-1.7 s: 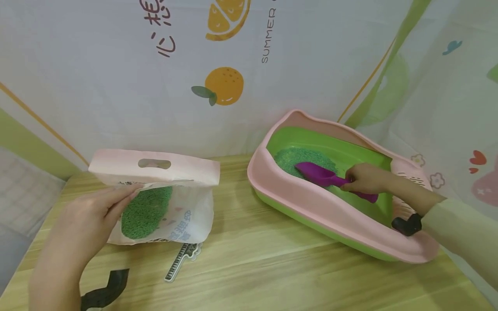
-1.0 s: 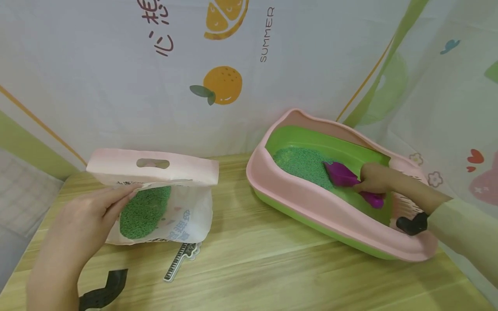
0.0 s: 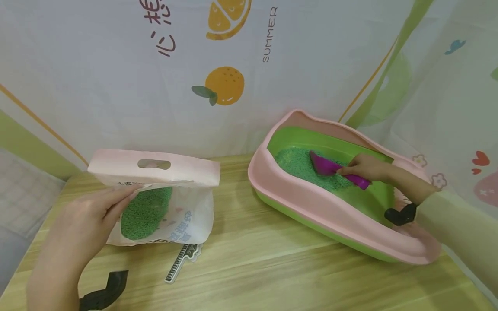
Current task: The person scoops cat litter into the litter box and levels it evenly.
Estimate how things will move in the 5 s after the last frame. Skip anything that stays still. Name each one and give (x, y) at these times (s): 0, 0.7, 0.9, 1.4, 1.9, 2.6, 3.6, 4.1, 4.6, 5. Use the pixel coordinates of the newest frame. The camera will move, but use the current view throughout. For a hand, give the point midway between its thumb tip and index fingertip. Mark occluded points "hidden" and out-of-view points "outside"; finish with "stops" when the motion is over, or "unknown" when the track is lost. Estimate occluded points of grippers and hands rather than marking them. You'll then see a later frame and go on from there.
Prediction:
purple litter scoop: (337, 169) (357, 182) (360, 178) (361, 168) (360, 174) (339, 172) (344, 167) (353, 171) (344, 191) (343, 191)
right hand: (345, 176) (360, 190) (363, 183) (362, 170) (367, 181) (343, 181) (353, 176) (361, 180) (359, 197) (356, 196)

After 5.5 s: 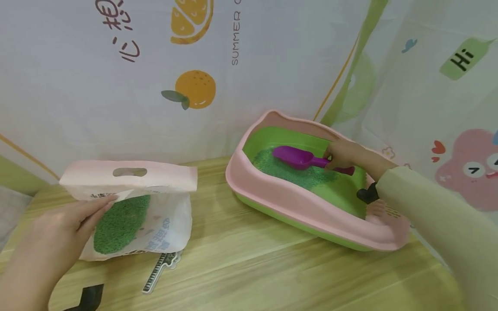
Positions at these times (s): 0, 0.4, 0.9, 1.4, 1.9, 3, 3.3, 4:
purple litter scoop: (310, 161) (306, 165) (303, 182) (308, 160) (329, 161) (328, 171) (331, 166) (340, 161)
left hand: (104, 202) (102, 204) (104, 202) (101, 205) (106, 201) (104, 206) (105, 209) (114, 221)
right hand: (321, 168) (316, 171) (316, 187) (317, 167) (339, 166) (341, 178) (343, 175) (355, 179)

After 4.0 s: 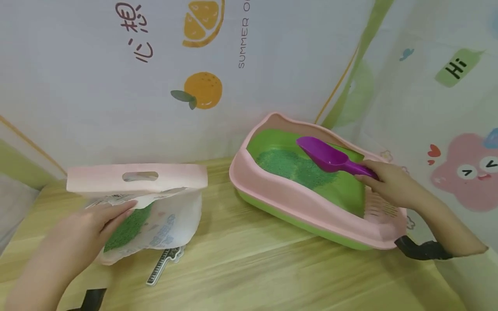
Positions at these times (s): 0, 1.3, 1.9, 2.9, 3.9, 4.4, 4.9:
purple litter scoop: (340, 162) (288, 213) (266, 228) (264, 227) (265, 226) (266, 226) (258, 226)
left hand: (124, 213) (138, 225) (147, 230) (150, 234) (149, 235) (126, 256) (114, 263)
right hand: (354, 179) (303, 221) (276, 240) (271, 240) (272, 237) (263, 231) (227, 209)

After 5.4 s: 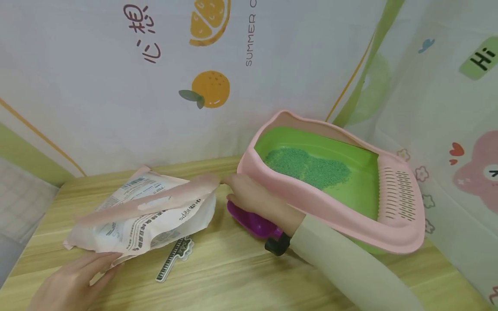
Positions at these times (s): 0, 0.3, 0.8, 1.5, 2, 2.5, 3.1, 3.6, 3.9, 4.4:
pink and white cat litter bag: (146, 214) (145, 214) (140, 215) (130, 207) (128, 212) (123, 219) (125, 214) (127, 211) (127, 210) (131, 207)
left hand: (115, 266) (112, 266) (103, 259) (73, 260) (61, 255) (58, 261) (114, 243) (118, 235) (119, 235) (125, 232)
right hand: (218, 191) (207, 193) (202, 193) (194, 179) (184, 183) (182, 190) (184, 188) (180, 183) (178, 212) (178, 250)

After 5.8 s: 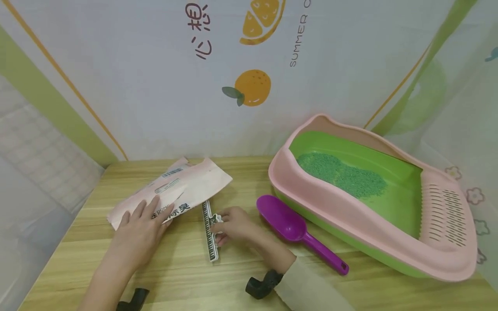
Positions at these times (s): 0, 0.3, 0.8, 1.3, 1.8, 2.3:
black and white piano-pattern bag clip: (211, 230) (211, 226) (199, 220) (195, 213) (190, 209) hidden
right hand: (209, 225) (209, 228) (200, 223) (195, 215) (191, 212) unknown

